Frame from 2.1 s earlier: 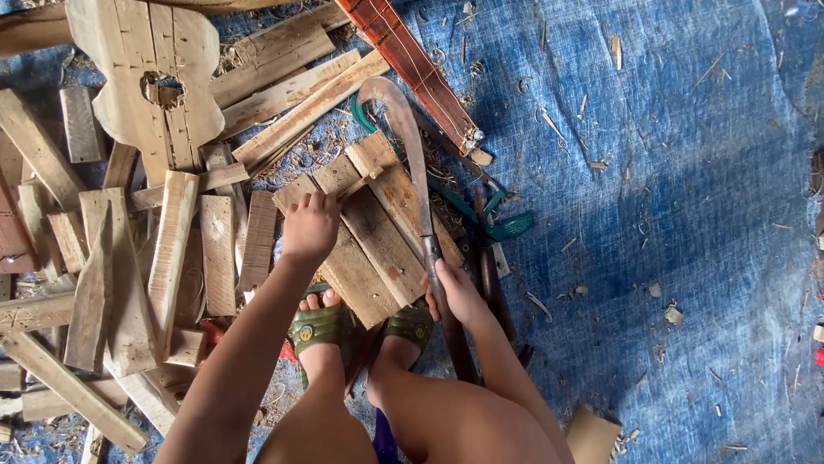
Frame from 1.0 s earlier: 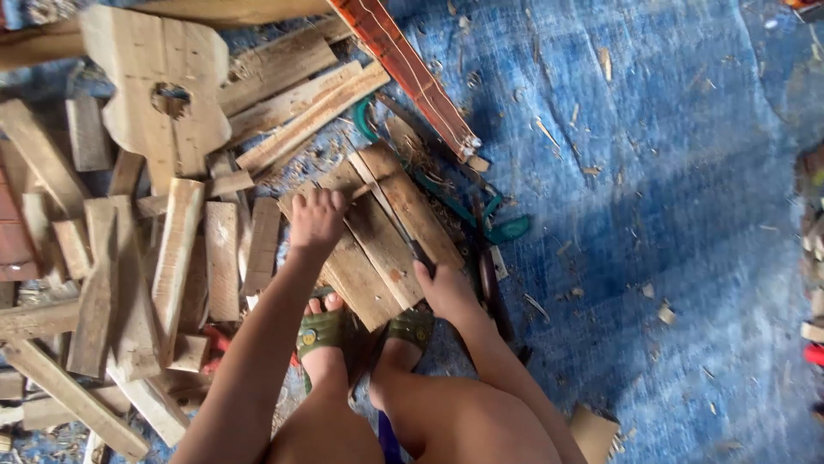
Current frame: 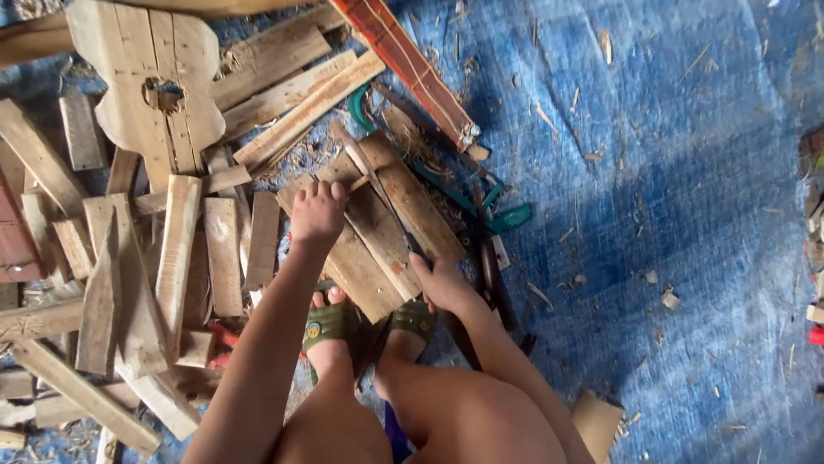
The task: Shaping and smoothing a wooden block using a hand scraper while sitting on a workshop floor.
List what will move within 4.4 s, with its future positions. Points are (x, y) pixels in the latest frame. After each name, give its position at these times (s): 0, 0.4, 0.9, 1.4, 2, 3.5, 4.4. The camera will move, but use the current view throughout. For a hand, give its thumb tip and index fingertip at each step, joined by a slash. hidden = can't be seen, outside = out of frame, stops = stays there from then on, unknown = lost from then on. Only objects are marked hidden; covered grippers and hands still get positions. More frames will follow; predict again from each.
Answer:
curved billhook machete: (409, 240) (415, 214) (417, 237) (449, 215) (407, 236) (465, 199) (448, 207)
right hand: (412, 257)/(425, 303) (423, 234)/(428, 266) (422, 253)/(433, 274) (451, 238)/(446, 241) (423, 248)/(416, 293) (461, 233)/(452, 240) (452, 234)/(447, 260)

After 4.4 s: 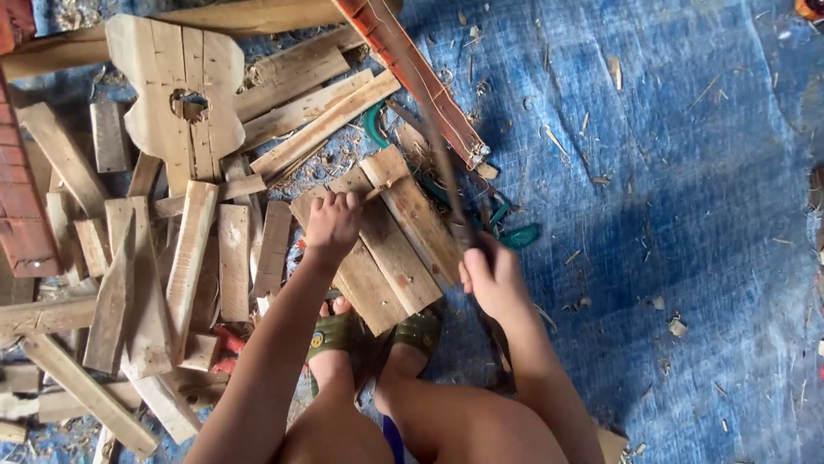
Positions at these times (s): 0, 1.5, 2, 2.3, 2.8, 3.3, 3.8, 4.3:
curved billhook machete: (461, 222) (423, 252) (422, 244) (473, 233) (426, 262) (481, 240) (423, 252) (450, 238)
right hand: (465, 249)/(459, 274) (430, 269)/(440, 292) (430, 265)/(434, 294) (472, 262)/(462, 260) (432, 282)/(439, 301) (479, 272)/(472, 266) (429, 273)/(434, 294) (445, 269)/(460, 254)

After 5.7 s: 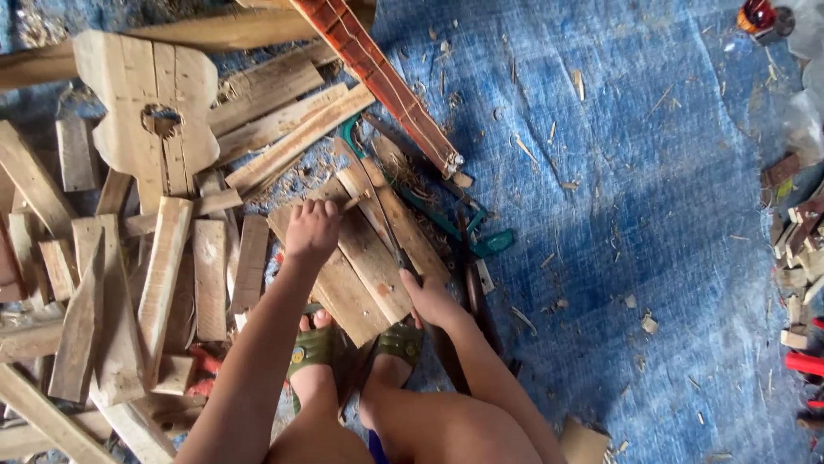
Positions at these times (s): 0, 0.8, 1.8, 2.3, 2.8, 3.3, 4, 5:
curved billhook machete: (402, 255) (407, 258) (403, 257) (426, 228) (407, 262) (434, 237) (421, 261) (412, 255)
short thin wooden strip: (342, 208) (343, 208) (342, 210) (344, 209) (343, 212) (345, 208) (342, 211) (323, 214)
left hand: (334, 219)/(328, 213) (335, 220)/(327, 213) (334, 217)/(329, 211) (333, 220)/(328, 213) (338, 221)/(329, 214) (335, 219)/(330, 212) (336, 229)/(318, 210) (256, 368)/(237, 356)
right hand: (403, 270)/(411, 301) (409, 274)/(421, 301) (408, 275)/(421, 293) (434, 254)/(436, 249) (414, 279)/(419, 315) (439, 262)/(429, 275) (433, 278)/(420, 306) (413, 291)/(436, 276)

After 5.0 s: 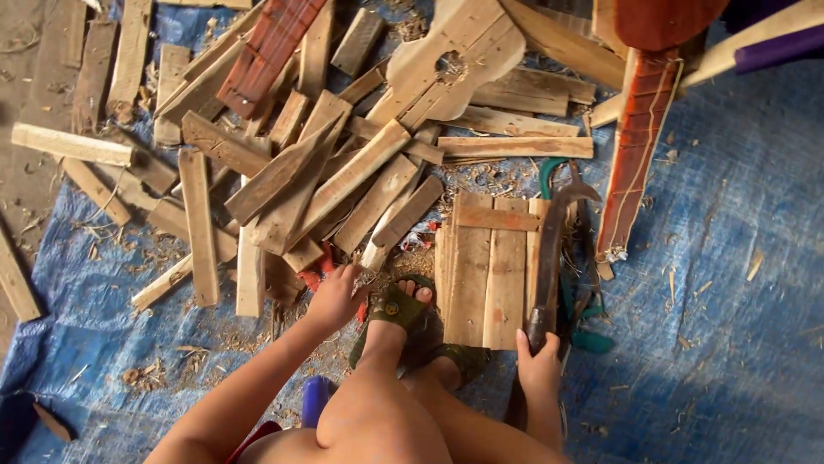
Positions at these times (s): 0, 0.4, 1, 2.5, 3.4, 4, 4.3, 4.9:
curved billhook machete: (539, 307) (540, 305) (536, 303) (513, 341) (476, 324) (480, 329) (483, 329) (501, 315)
pointed wooden slat: (281, 171) (281, 171) (281, 171) (454, 265) (448, 273) (465, 279) (480, 277) (483, 233)
left hand: (365, 290)/(358, 270) (369, 248)/(355, 241) (322, 228)/(310, 206) (450, 281)/(448, 249) (458, 293)/(442, 277) (478, 301)/(471, 273) (488, 303)/(489, 276) (505, 260)/(517, 235)
right hand: (521, 335)/(543, 338) (520, 337)/(546, 336) (534, 349)/(563, 341) (510, 368)/(492, 369) (479, 348)/(470, 357) (484, 360)/(481, 358) (488, 357)/(486, 350) (500, 343)/(492, 349)

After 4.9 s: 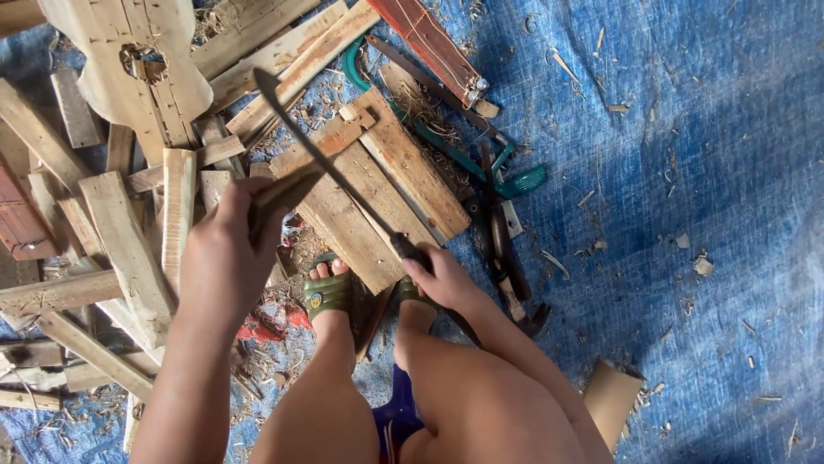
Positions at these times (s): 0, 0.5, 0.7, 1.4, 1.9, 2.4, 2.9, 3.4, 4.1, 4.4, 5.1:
curved billhook machete: (390, 235) (377, 220) (382, 216) (371, 217) (378, 204) (375, 203) (374, 202) (370, 204) (366, 211) (372, 206) (376, 209)
pointed wooden slat: (281, 193) (270, 172) (279, 170) (271, 163) (275, 159) (282, 148) (272, 142) (268, 151) (267, 141) (270, 138) (272, 145)
left hand: (281, 214)/(264, 185) (266, 192)/(250, 168) (269, 193)/(257, 173) (257, 190)/(248, 162) (268, 185)/(262, 163) (285, 169)/(272, 141) (267, 153)/(240, 116) (259, 152)/(226, 125) (252, 135)/(218, 122) (258, 131)/(226, 117) (261, 142)/(229, 126)
right hand: (404, 260)/(409, 267) (386, 236)/(392, 259) (388, 232)/(393, 256) (381, 235)/(387, 260) (381, 221)/(393, 251) (379, 218)/(388, 249) (379, 218)/(388, 250) (375, 221)/(385, 252) (374, 231)/(384, 257) (376, 224)/(386, 255) (375, 226)/(397, 275)

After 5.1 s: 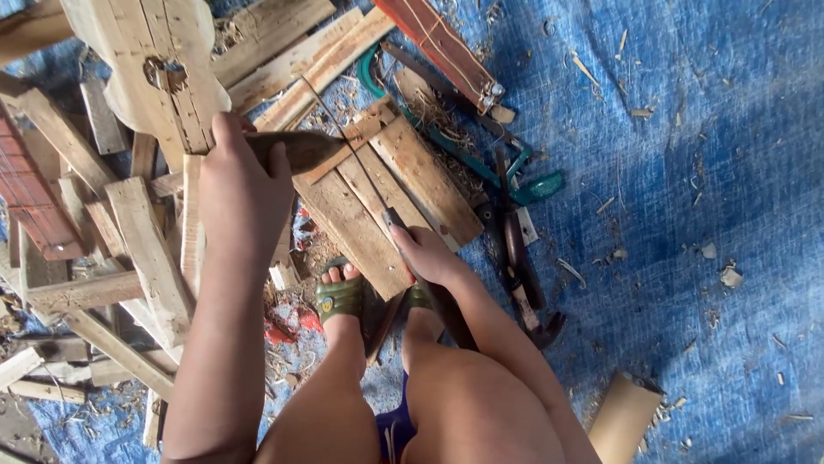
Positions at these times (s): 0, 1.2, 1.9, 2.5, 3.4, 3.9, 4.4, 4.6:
left hand: (275, 148)/(244, 133) (257, 128)/(234, 118) (273, 150)/(190, 96) (297, 183)/(273, 115) (291, 162)/(247, 126) (289, 168)/(255, 127) stops
right hand: (387, 230)/(409, 279) (386, 229)/(402, 268) (394, 226)/(401, 257) (399, 224)/(404, 255) (396, 215)/(407, 246) (397, 220)/(405, 250) (399, 222)/(406, 248) (390, 226)/(399, 253)

